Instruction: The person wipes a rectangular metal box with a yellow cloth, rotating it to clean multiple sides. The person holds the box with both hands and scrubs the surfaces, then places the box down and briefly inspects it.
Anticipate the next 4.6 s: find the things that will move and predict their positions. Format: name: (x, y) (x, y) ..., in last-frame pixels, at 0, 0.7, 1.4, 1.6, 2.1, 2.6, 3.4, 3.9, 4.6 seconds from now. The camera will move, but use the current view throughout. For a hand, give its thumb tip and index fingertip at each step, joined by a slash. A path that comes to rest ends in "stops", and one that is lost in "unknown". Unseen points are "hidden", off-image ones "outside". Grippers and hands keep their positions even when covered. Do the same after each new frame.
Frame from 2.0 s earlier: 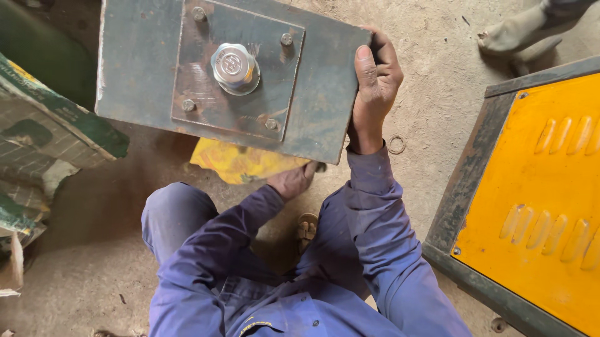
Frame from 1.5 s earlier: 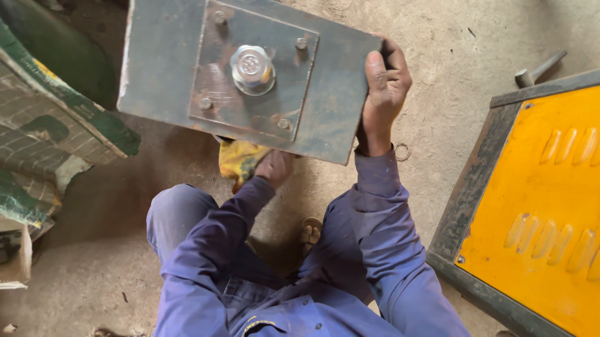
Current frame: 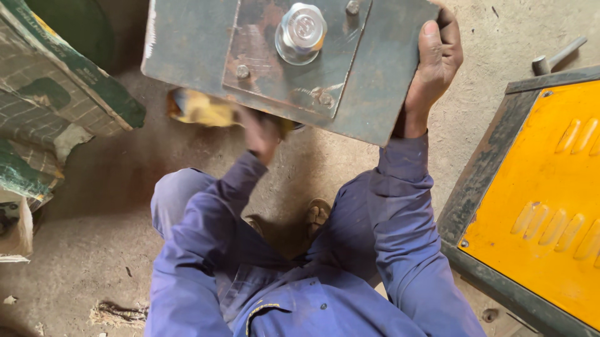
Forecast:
grey rectangular metal box with chrome cap: (291, 51) (292, 40) (288, 32) (289, 32) (291, 33) (290, 32) (291, 32) (290, 32) (318, 37)
dirty yellow cloth: (216, 110) (249, 129) (253, 130) (254, 130) (255, 131) (255, 131) (255, 131) (254, 130) (249, 133)
left hand: (266, 112)/(246, 98) (302, 155)/(297, 152) (302, 156)/(303, 152) (303, 155)/(305, 151) (303, 157)/(304, 153) (303, 158)/(304, 153) (304, 157)/(305, 153) (305, 157)/(305, 153) (319, 161)/(309, 158)
right hand: (431, 30)/(427, 9) (434, 27)/(430, 9) (438, 24)/(435, 5) (439, 25)/(436, 5) (439, 25)/(435, 6) (437, 25)/(433, 7) (438, 26)/(433, 7) (439, 24)/(434, 6) (454, 21)/(455, 3)

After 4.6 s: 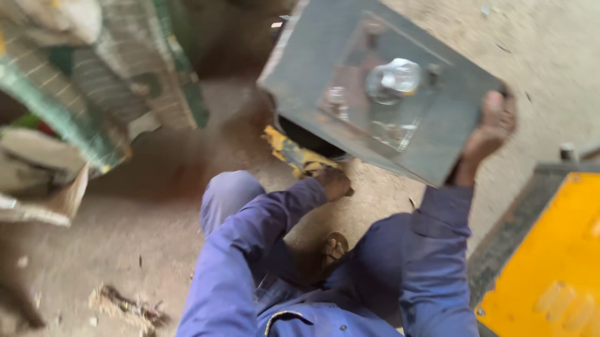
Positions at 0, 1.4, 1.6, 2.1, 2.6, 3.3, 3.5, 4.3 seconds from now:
grey rectangular metal box with chrome cap: (375, 86) (380, 100) (380, 99) (386, 102) (372, 94) (354, 88) (365, 76) (366, 71)
dirty yellow cloth: (295, 154) (305, 192) (300, 192) stops
left hand: (349, 193)/(339, 189) (349, 222)/(346, 222) (353, 209)/(348, 208) (277, 120)/(275, 117) (266, 104)/(280, 82) (256, 106)/(267, 85) (268, 108)/(272, 88) (268, 80)/(277, 65)
right hand: (495, 92)/(497, 80) (497, 89)/(477, 70) (496, 88)/(474, 71) (499, 93)/(481, 75) (503, 92)/(483, 83) (515, 56)/(485, 59) (538, 15)/(507, 29) (540, 65)/(522, 61)

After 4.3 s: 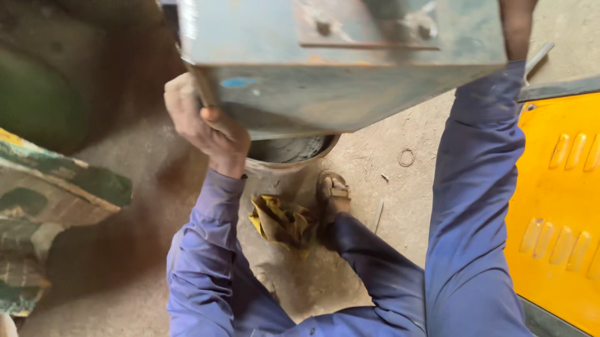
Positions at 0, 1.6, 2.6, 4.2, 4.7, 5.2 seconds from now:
grey rectangular metal box with chrome cap: (337, 51) (315, 40) hidden (287, 45) (306, 44) (332, 42)
left hand: (207, 113)/(208, 80) (204, 76)/(184, 51) (302, 144)/(309, 106) (169, 95)/(164, 88) (323, 167)/(333, 135) (314, 121)/(310, 98)
right hand: outside (491, 9)/outside unknown

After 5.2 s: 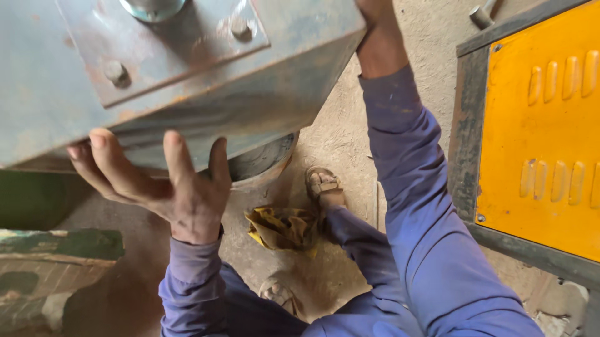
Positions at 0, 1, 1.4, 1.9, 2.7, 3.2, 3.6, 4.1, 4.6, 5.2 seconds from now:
grey rectangular metal box with chrome cap: (183, 75) (195, 59) (185, 64) (167, 65) (193, 87) (208, 100) (189, 115) (212, 127) (187, 147) (156, 159)
left hand: (222, 146)/(171, 138) (220, 141)/(123, 107) (216, 141)/(114, 110) (214, 140)/(115, 111) (211, 158)/(191, 154) (191, 149)/(160, 157) (193, 153)/(146, 126) (213, 141)/(196, 80) (231, 121)/(219, 31) (263, 89)/(239, 13)

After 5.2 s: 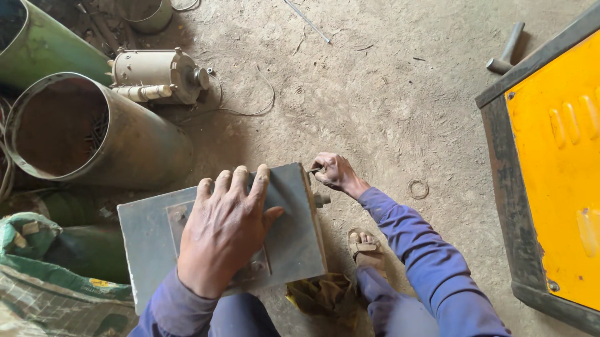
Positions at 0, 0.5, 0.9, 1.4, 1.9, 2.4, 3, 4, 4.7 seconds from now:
grey rectangular metal box with chrome cap: (225, 239) (225, 238) (224, 238) (226, 237) (224, 238) (223, 240) (222, 241) (174, 144) (165, 190)
left hand: (279, 210)/(262, 165) (279, 210)/(260, 166) (279, 209)/(260, 165) (279, 207)/(260, 165) (279, 209)/(260, 165) (278, 210)/(259, 167) (280, 212)/(263, 167) (250, 132)/(223, 89) (272, 189)/(241, 198)
right hand: (317, 172)/(315, 170) (318, 172)/(316, 170) (317, 173)/(316, 171) (317, 172)/(316, 170) (317, 172)/(315, 171) (320, 176)/(317, 173) (323, 179)/(321, 177) (441, 231)/(434, 212) outside

